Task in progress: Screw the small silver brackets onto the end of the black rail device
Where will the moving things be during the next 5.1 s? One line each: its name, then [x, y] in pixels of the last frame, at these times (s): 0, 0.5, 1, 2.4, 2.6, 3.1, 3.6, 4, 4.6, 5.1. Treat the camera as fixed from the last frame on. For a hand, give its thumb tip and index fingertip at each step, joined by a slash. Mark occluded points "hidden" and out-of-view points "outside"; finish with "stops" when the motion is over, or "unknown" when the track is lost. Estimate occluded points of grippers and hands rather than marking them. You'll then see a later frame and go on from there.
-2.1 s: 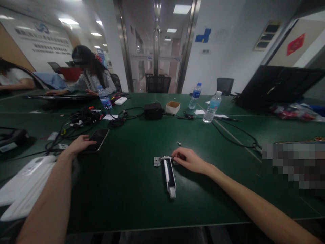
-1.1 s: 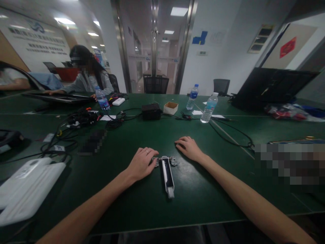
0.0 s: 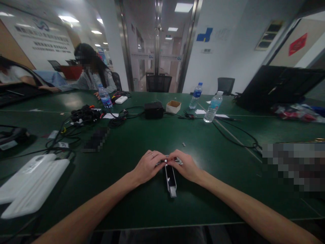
left hand: [165, 163]/[167, 160] [165, 164]/[168, 162] [157, 159]/[160, 158] stops
right hand: [168, 162]/[168, 161] [168, 161]/[169, 161] [173, 154]/[172, 155] [175, 158]/[174, 156] [174, 157]/[175, 158] [181, 146]/[180, 143] [183, 144]/[183, 144] [178, 156]/[176, 157] stops

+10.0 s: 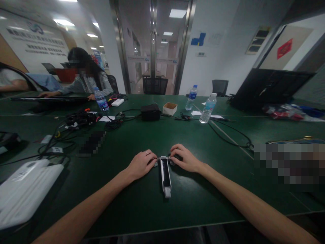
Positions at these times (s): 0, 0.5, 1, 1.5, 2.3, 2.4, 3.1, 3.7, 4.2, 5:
left hand: [156, 160]/[157, 160] [156, 160]/[157, 160] [156, 160]/[157, 160] [156, 161]/[156, 159] [163, 168]/[165, 168] [163, 168]/[164, 167] [154, 159]/[155, 159] stops
right hand: [172, 158]/[172, 159] [172, 159]/[171, 158] [172, 159]/[171, 158] [182, 149]/[179, 148] [164, 168]/[165, 167] [164, 167]/[165, 167] [172, 157]/[172, 156] [172, 160]/[171, 160] stops

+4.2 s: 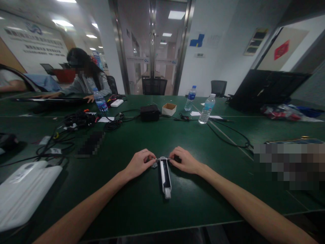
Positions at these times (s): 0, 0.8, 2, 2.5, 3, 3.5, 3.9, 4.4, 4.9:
black rail device with white edges: [165, 178] [165, 178] [165, 177] [165, 177] [165, 178] [165, 178] [166, 178] [169, 176] [197, 136]
small silver bracket: [154, 164] [155, 164] [155, 164] [155, 164] [155, 164] [155, 164] [155, 164] [157, 163] [191, 135]
right hand: [171, 161]/[171, 160] [171, 161]/[171, 160] [171, 161]/[171, 161] [171, 160]/[171, 160] [171, 160]/[169, 158] [161, 183]/[158, 176] [162, 182]/[160, 177] [166, 175]/[163, 174] [196, 138]/[193, 131]

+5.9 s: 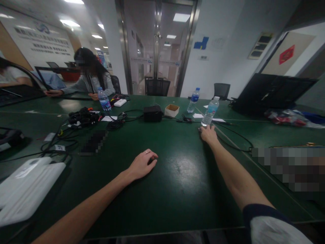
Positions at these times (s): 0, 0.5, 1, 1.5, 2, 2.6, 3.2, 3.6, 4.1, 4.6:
right hand: [202, 130]/[201, 129] [203, 130]/[202, 126] [202, 131]/[202, 128] [203, 130]/[202, 128] [203, 130]/[202, 129] [203, 129]/[212, 128] stops

